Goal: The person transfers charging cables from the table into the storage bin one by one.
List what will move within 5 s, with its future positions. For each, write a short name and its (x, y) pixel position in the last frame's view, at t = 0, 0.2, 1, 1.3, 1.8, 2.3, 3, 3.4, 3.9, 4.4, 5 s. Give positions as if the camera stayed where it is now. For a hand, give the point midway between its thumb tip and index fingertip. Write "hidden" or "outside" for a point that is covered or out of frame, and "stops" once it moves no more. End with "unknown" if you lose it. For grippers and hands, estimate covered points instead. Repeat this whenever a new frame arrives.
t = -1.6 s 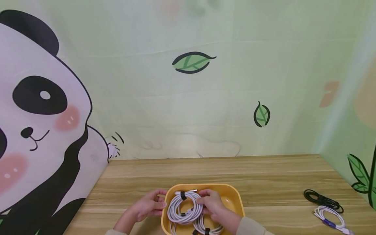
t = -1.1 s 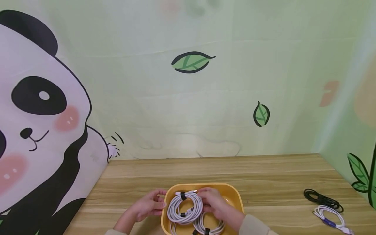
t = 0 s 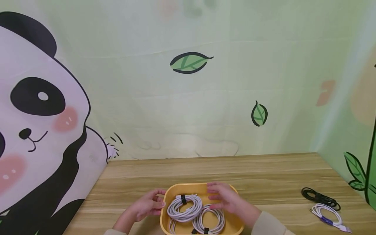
right hand: (204, 181) (206, 180) (212, 176) (215, 176) (223, 172) (231, 168) (239, 166) (243, 164) (252, 161) (264, 160) (274, 160)

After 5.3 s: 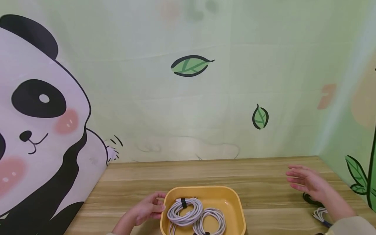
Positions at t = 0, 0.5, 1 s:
right hand: (280, 164) (289, 167) (297, 170)

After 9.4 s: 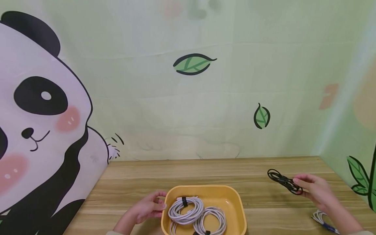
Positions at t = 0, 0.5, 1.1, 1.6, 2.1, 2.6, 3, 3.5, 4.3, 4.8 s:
bundled black cable: (285, 181) (277, 182) (270, 183) (265, 184) (258, 184) (250, 185) (244, 187) (237, 189) (227, 192) (221, 194)
right hand: (282, 174) (274, 173) (268, 174) (263, 175) (256, 175) (248, 175) (243, 177) (236, 179) (227, 182) (221, 183)

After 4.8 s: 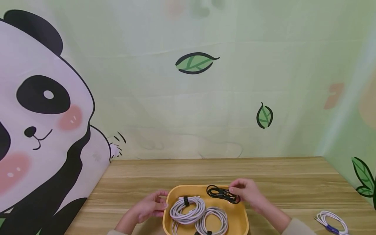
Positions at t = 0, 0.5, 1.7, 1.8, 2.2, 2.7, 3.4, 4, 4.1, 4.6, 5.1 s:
bundled black cable: (223, 194) (216, 197) (210, 199) stops
right hand: (223, 183) (217, 185) (211, 188) (210, 189) (210, 189) (210, 188) (212, 182) (220, 176) (221, 175) (233, 174) (245, 172)

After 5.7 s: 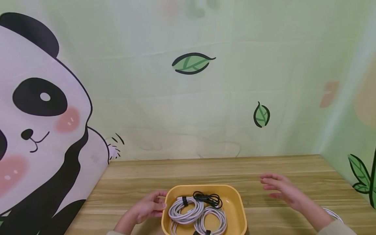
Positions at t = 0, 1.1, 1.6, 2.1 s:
right hand: (253, 173) (276, 177) (284, 179) (291, 182)

